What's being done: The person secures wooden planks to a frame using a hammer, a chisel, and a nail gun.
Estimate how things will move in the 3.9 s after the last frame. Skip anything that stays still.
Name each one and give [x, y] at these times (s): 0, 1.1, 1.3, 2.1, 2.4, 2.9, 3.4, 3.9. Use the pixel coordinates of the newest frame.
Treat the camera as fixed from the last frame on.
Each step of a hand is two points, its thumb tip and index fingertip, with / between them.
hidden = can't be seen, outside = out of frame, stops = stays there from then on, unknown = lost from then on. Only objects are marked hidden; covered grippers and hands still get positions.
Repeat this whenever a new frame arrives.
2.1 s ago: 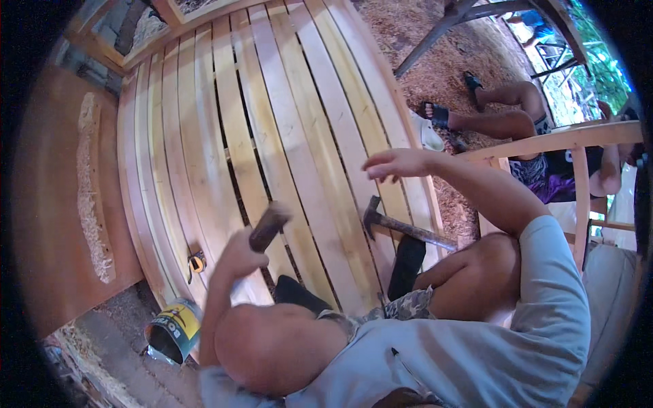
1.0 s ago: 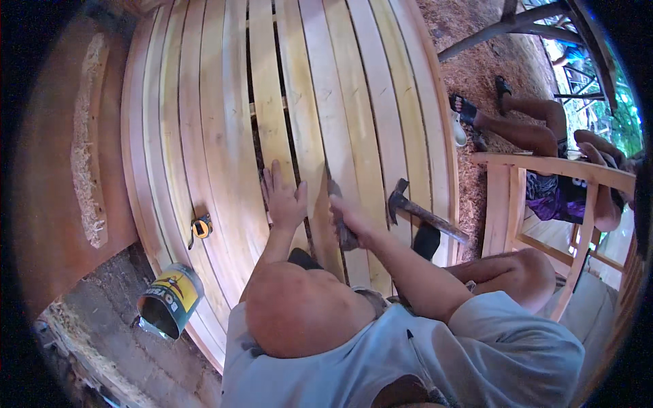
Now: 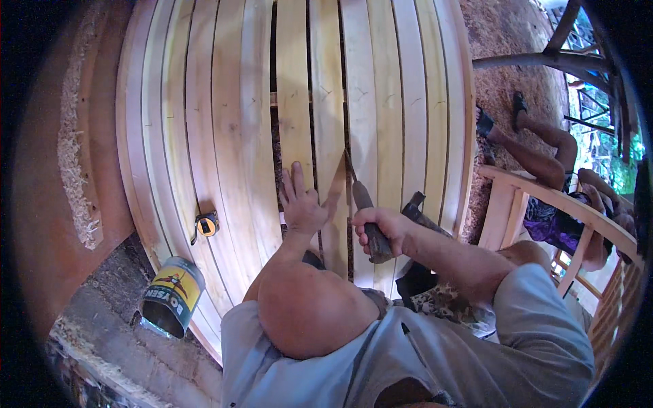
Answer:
wooden-handled chisel: [363, 200] [320, 216] [298, 203] [340, 216] stops
yellow nail gun: hidden hidden hidden hidden [561, 198] [522, 222] [511, 181] [578, 197]
yellowish wooden plank: [329, 120] [354, 155] stops
left hand: [334, 195]/[311, 194] outside outside outside [477, 135]/[520, 128] [420, 160]/[445, 163] [382, 131]/[407, 120] [315, 74]/[284, 52]
right hand: [356, 218]/[362, 228] [303, 242]/[307, 237] [313, 227]/[320, 215] [481, 114]/[487, 76] [490, 96]/[495, 58] [439, 141]/[432, 86] [416, 106]/[412, 61] [451, 79]/[484, 17]

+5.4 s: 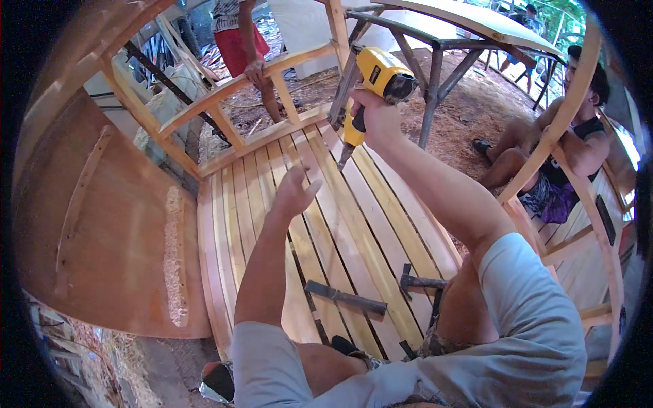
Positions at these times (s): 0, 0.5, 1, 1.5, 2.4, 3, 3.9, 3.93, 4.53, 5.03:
yellow nail gun: [369, 90] [367, 96] [381, 96] [360, 99] [359, 106] [358, 107] [376, 115] [377, 115] [385, 100] [373, 100]
yellow air hose: hidden [337, 71] [330, 92] hidden hidden hidden [318, 99] [319, 100] [327, 92] [331, 73]
left hand: [318, 182]/[309, 169] [362, 156]/[352, 171] [356, 151]/[351, 172] [358, 165]/[348, 171] [356, 172]/[352, 177] [350, 173]/[346, 178] [340, 158]/[330, 161] [343, 158]/[331, 162] [357, 148]/[339, 167] [340, 156]/[332, 181]
right hand: [351, 93]/[355, 90] [348, 99]/[353, 94] [370, 86]/[372, 88] [346, 103]/[345, 112] [341, 116]/[345, 105] [340, 118]/[339, 124] [372, 104]/[373, 109] [375, 104]/[376, 110] [380, 97]/[384, 101] [371, 100]/[373, 103]

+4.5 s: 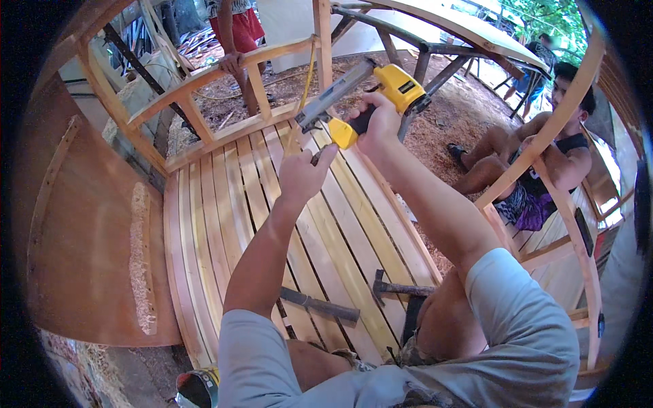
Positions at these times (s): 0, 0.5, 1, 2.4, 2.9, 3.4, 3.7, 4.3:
claw hammer: [403, 289] [403, 289] [403, 289] [403, 289] [403, 289] [403, 289] [379, 288] [400, 277]
yellow nail gun: [369, 100] [357, 100] [421, 102] [372, 95] hidden hidden hidden hidden
yellow air hose: [307, 87] [313, 67] [294, 152] [294, 152] hidden hidden hidden hidden
left hand: [335, 150]/[314, 168] [316, 157]/[305, 184] [174, 195]/[183, 194] [198, 266]/[198, 271] [196, 272]/[196, 275] [214, 249]/[214, 254] [238, 242]/[230, 245] [310, 302]/[294, 301]
right hand: [364, 96]/[368, 101] [355, 99]/[357, 103] [423, 94]/[426, 99] [375, 81]/[370, 79] [295, 119]/[293, 128] [382, 261]/[390, 257] [395, 300]/[400, 296] [402, 290]/[403, 285]

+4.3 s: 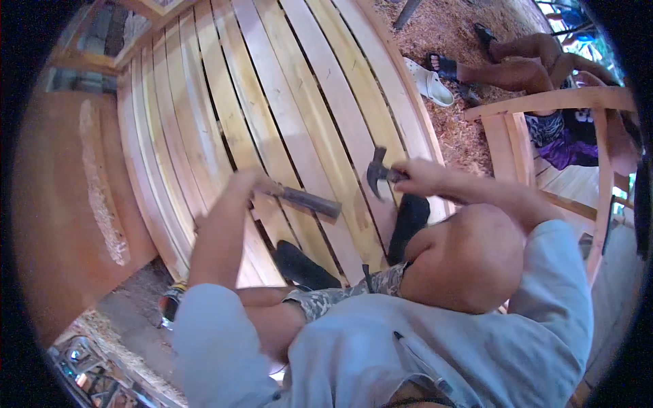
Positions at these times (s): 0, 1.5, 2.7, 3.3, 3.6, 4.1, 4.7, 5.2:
wooden-handled chisel: [291, 196] [275, 146] [241, 163] [244, 141] [252, 154] [235, 167] [255, 116] [358, 145]
claw hammer: [400, 176] [378, 193] stops
yellowish wooden plank: [267, 138] [267, 138] [267, 138] [259, 124] [258, 125] [255, 125] stops
left hand: [285, 190]/[267, 186] [275, 166]/[259, 178] [282, 184]/[272, 190] [300, 172]/[279, 188] [275, 164]/[268, 182] [264, 165]/[266, 181] stops
right hand: [399, 189]/[402, 180] [304, 141]/[311, 155] [282, 189]/[289, 193] [294, 180]/[302, 182] [295, 184]/[302, 183] [293, 178]/[298, 180] [362, 158]/[360, 143] [391, 181]/[399, 174]

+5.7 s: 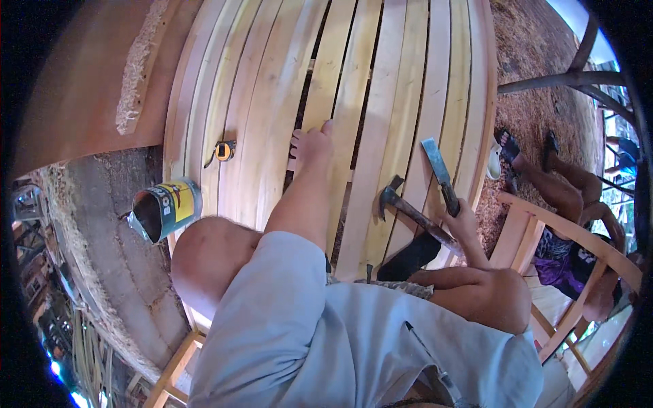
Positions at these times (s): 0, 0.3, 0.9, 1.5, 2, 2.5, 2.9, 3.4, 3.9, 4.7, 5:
wooden-handled chisel: [442, 177] [440, 177] [425, 148] stops
claw hammer: [416, 216] [416, 216] [422, 198] [349, 127] [326, 125] [376, 97] [376, 86] [373, 132] [382, 69] [388, 85] [390, 98]
left hand: [327, 123]/[310, 133] [332, 126]/[315, 128] [338, 134]/[319, 133] [340, 140]/[319, 139] [320, 141]/[312, 145] [340, 128]/[318, 134] [335, 129]/[308, 135] [336, 129]/[317, 137] [336, 128]/[316, 136] [345, 128]/[324, 133] [342, 124]/[321, 131]
right hand: [443, 213]/[452, 207] [449, 210]/[456, 201] [449, 221]/[448, 209] [334, 138]/[344, 147] [321, 141]/[326, 147] [373, 118]/[375, 124] [375, 111]/[380, 117] [374, 136]/[367, 146] [380, 103]/[384, 110] [386, 107]/[394, 111] [384, 112]/[392, 115]

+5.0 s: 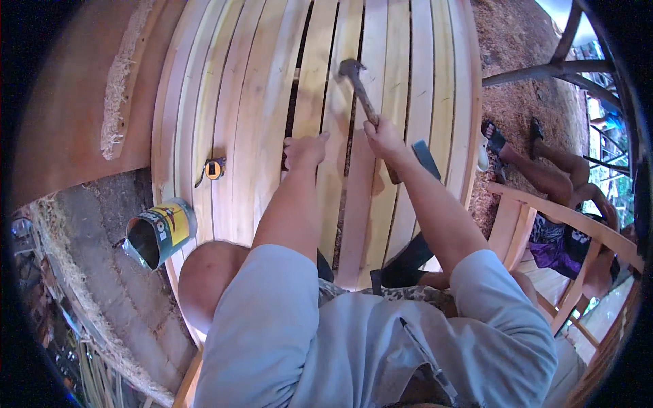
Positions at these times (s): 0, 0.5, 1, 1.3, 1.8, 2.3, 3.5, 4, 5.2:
wooden-handled chisel: [426, 161] [426, 161] [426, 161] [426, 161] [418, 179] [413, 181] [419, 177] [411, 175] [406, 178]
claw hammer: [366, 107] [426, 188] [409, 232] [392, 234] [382, 234] stops
left hand: [319, 136]/[298, 145] [323, 113]/[323, 107] [335, 120]/[338, 105] [338, 137]/[334, 136] [395, 181]/[382, 185] [418, 185]/[426, 198] [429, 190]/[425, 190] stops
right hand: [360, 120]/[367, 121] [445, 211]/[452, 205] [419, 251]/[421, 242] [403, 247]/[407, 241] [426, 206]/[431, 198] [421, 191]/[409, 196] [409, 253]/[405, 237] [409, 249]/[404, 239] [395, 163]/[397, 170]

